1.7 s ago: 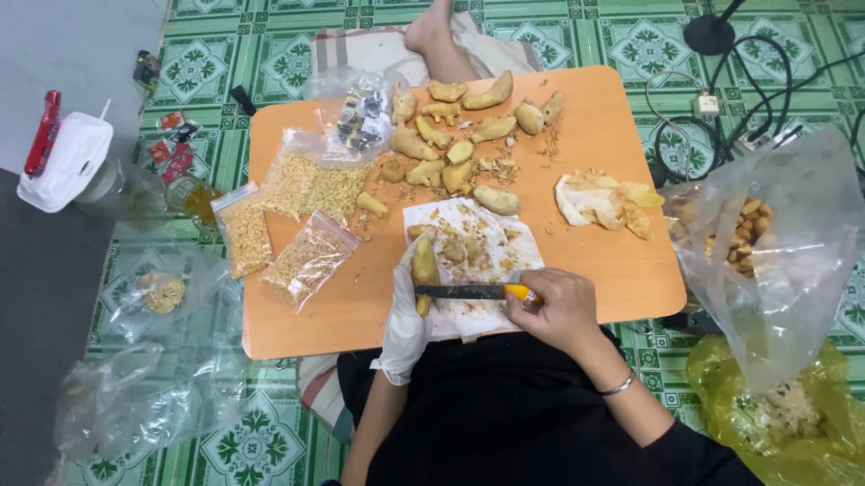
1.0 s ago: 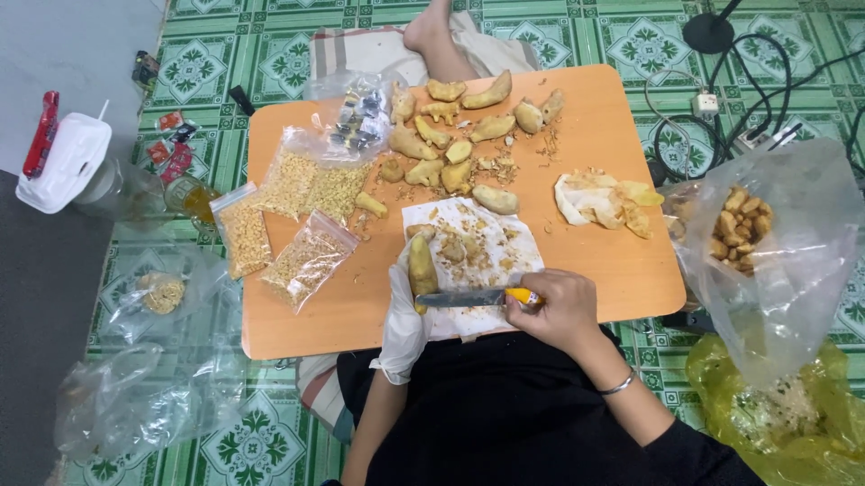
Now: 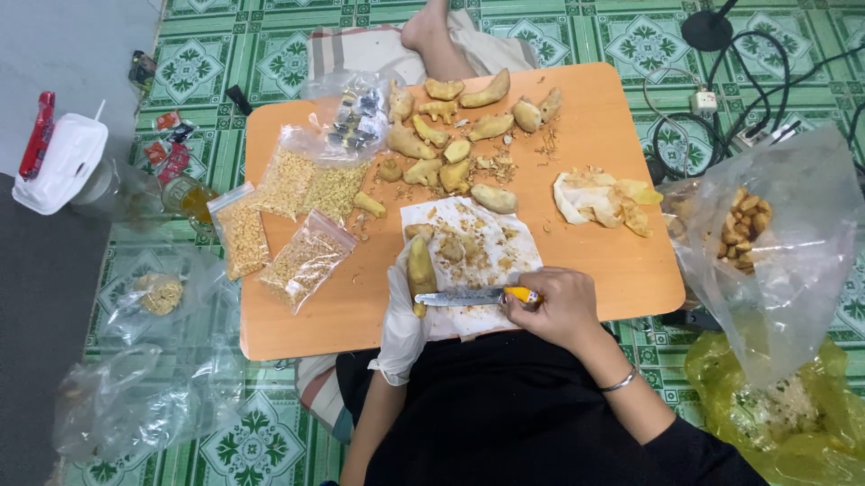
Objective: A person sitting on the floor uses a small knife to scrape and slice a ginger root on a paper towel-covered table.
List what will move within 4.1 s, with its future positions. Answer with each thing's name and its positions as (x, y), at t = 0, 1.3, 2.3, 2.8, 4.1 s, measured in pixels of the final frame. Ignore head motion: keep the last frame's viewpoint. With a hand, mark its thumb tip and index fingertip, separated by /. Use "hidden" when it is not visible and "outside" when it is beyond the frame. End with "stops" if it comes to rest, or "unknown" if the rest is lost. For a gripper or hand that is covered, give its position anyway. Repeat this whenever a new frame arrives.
small knife with yellow handle: (480, 297) (479, 300) (461, 309) (497, 247) (509, 257)
long knobby ginger root: (420, 273) (428, 276) (448, 274) (430, 271) (423, 268)
left hand: (432, 296)/(417, 241) (447, 307)/(409, 246) (440, 286)/(445, 251) (411, 262)/(438, 231) (393, 252)/(431, 256)
right hand: (505, 298)/(530, 303) (505, 302)/(527, 302) (491, 310)/(508, 308) (531, 272)/(523, 265) (536, 280)/(538, 277)

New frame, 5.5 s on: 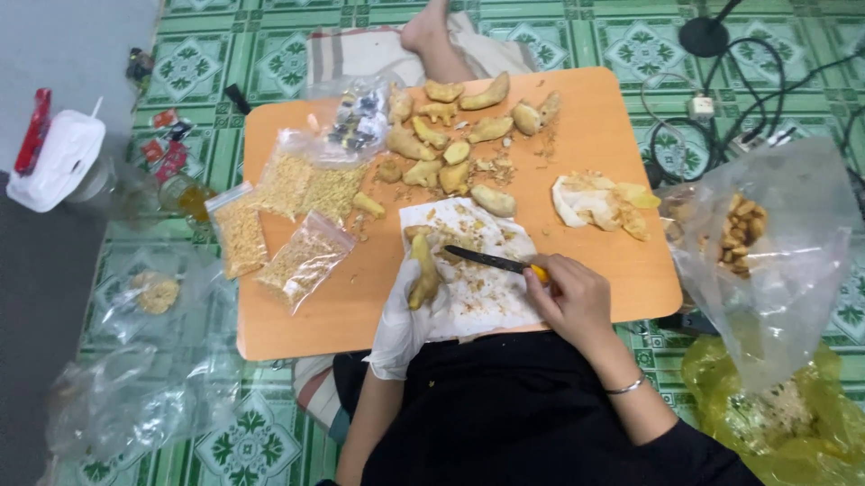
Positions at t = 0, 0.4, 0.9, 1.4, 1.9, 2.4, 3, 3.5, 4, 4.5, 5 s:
small knife with yellow handle: (500, 263) (484, 278) (484, 283) (485, 282) (484, 284) (483, 285) (484, 282) (483, 287) (466, 294) stops
long knobby ginger root: (424, 273) (423, 275) (425, 275) (425, 275) (424, 274) (427, 272) (425, 273) (426, 273) (404, 271) (411, 273) (411, 272)
left hand: (410, 266)/(415, 233) (406, 263)/(436, 243) (408, 271)/(426, 249) (408, 267)/(432, 241) (409, 265)/(432, 238) (413, 262)/(437, 237) (411, 263)/(437, 238) (429, 290)/(420, 251) (383, 265)/(407, 240) (383, 265)/(407, 243) (386, 266)/(411, 253)
right hand: (527, 273)/(530, 268) (515, 279)/(515, 275) (514, 283)/(516, 280) (512, 284)/(516, 278) (511, 286)/(517, 282) (514, 282)/(515, 284) (513, 281)/(517, 284) (510, 286)/(518, 288) (493, 294)/(497, 296) stops

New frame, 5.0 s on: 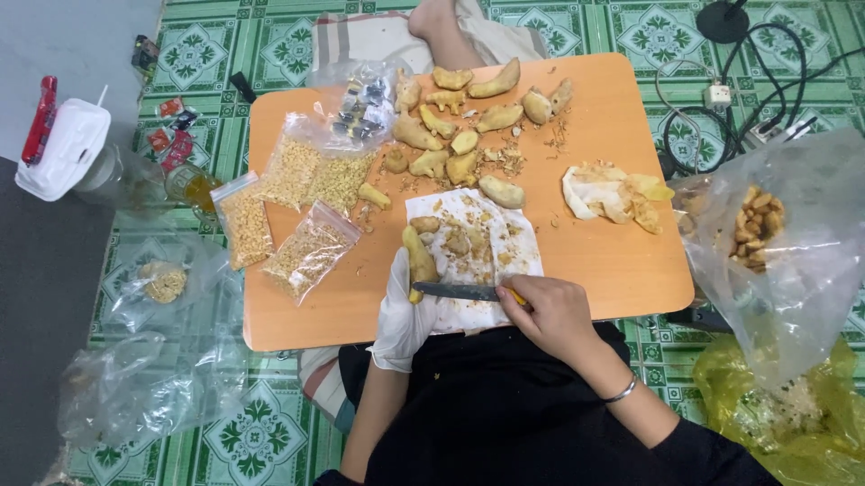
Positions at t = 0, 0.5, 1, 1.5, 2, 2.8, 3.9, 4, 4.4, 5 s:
small knife with yellow handle: (474, 292) (469, 309) (474, 294) (473, 298) (473, 297) (474, 298) (542, 277) (548, 279) (493, 288) (472, 283)
left hand: (395, 256)/(420, 243) (380, 245)/(430, 253) (395, 251)/(427, 247) (396, 245)/(431, 250) (414, 258)/(445, 252) (415, 261)/(439, 258) (393, 252)/(420, 253) (396, 252)/(422, 253) (420, 255)/(430, 243) (432, 257)/(418, 230)
right hand: (502, 289)/(505, 291) (497, 301)/(504, 299) (501, 290)/(506, 291) (502, 293)/(505, 292) (501, 292)/(504, 292) (503, 292)/(506, 295) (588, 299)/(555, 281) (596, 304)/(562, 283) (487, 324)/(503, 290) (468, 303)/(494, 279)

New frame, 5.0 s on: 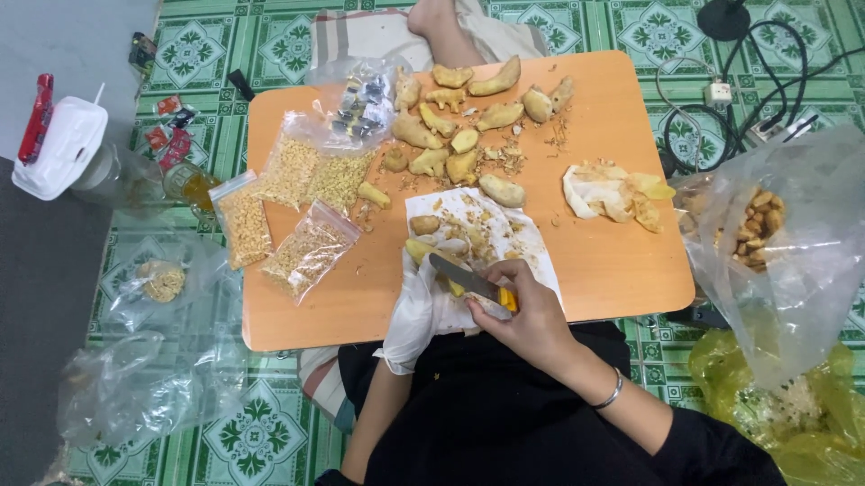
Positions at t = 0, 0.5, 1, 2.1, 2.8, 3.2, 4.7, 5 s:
small knife with yellow handle: (474, 282) (472, 284) (515, 256) (529, 258) (517, 271) (511, 272) stops
long knobby ginger root: (434, 265) (434, 263) (436, 264) (443, 267) (447, 272) (455, 270) stops
left hand: (433, 255)/(419, 228) (430, 258)/(423, 228) (424, 253)/(433, 241) (422, 253)/(447, 267) (431, 279)/(455, 265) (443, 265)/(464, 233) (445, 266)/(466, 233) (461, 287)/(459, 233)
right hand: (470, 302)/(496, 277) (474, 299)/(496, 281) (513, 278)/(532, 261) (548, 272)/(558, 255) (541, 273)/(539, 270) (538, 274)/(532, 267) (539, 280)/(541, 281) (537, 280)/(544, 281)

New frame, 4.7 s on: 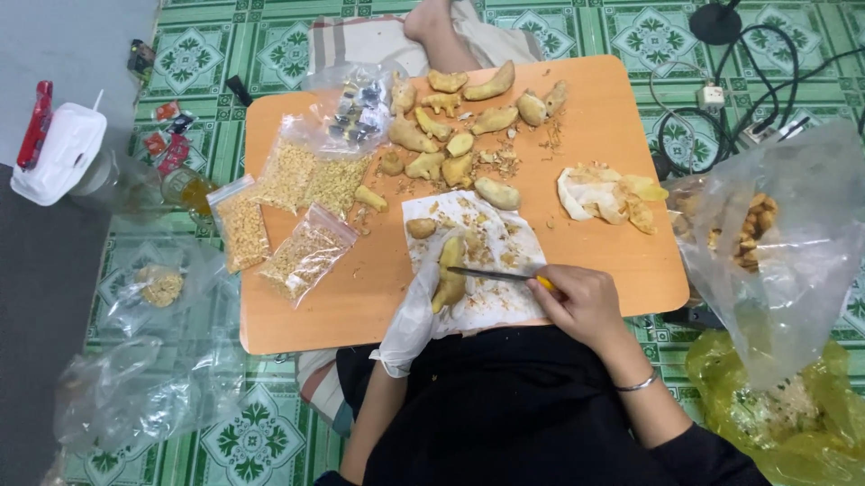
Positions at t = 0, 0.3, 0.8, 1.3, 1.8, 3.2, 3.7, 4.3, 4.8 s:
small knife with yellow handle: (504, 275) (504, 276) (503, 280) (502, 283) (500, 289) (500, 286) (502, 289) (500, 293) (503, 282)
left hand: (440, 268)/(460, 236) (455, 289)/(453, 236) (431, 267)/(445, 235) (436, 268)/(437, 232) (440, 270)/(440, 234) (435, 270)/(438, 235) (436, 280)/(438, 239) (435, 276)/(419, 239) (451, 287)/(437, 246)

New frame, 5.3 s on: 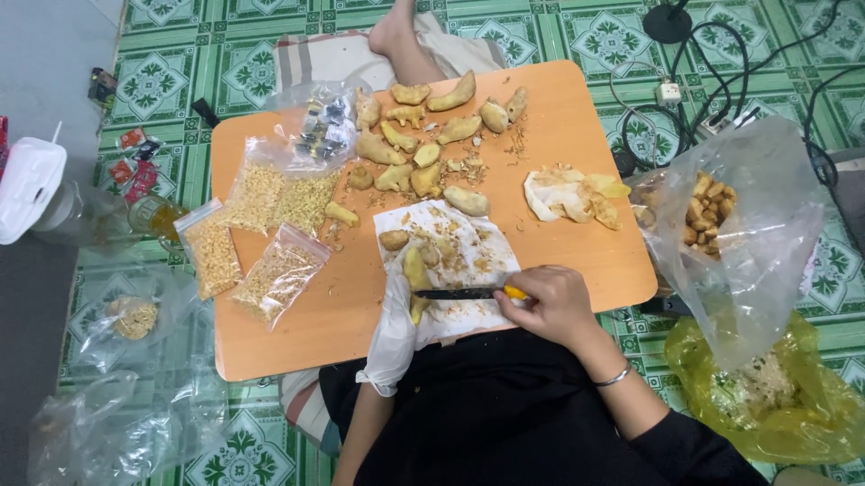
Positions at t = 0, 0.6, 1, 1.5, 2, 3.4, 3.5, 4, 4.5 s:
left hand: (430, 293)/(402, 253) (411, 291)/(401, 257) (429, 303)/(400, 257) (423, 298)/(394, 255) (409, 285)/(414, 252) (392, 288)/(397, 251) (410, 285)/(411, 252) (411, 284)/(415, 251) (393, 296)/(402, 248)

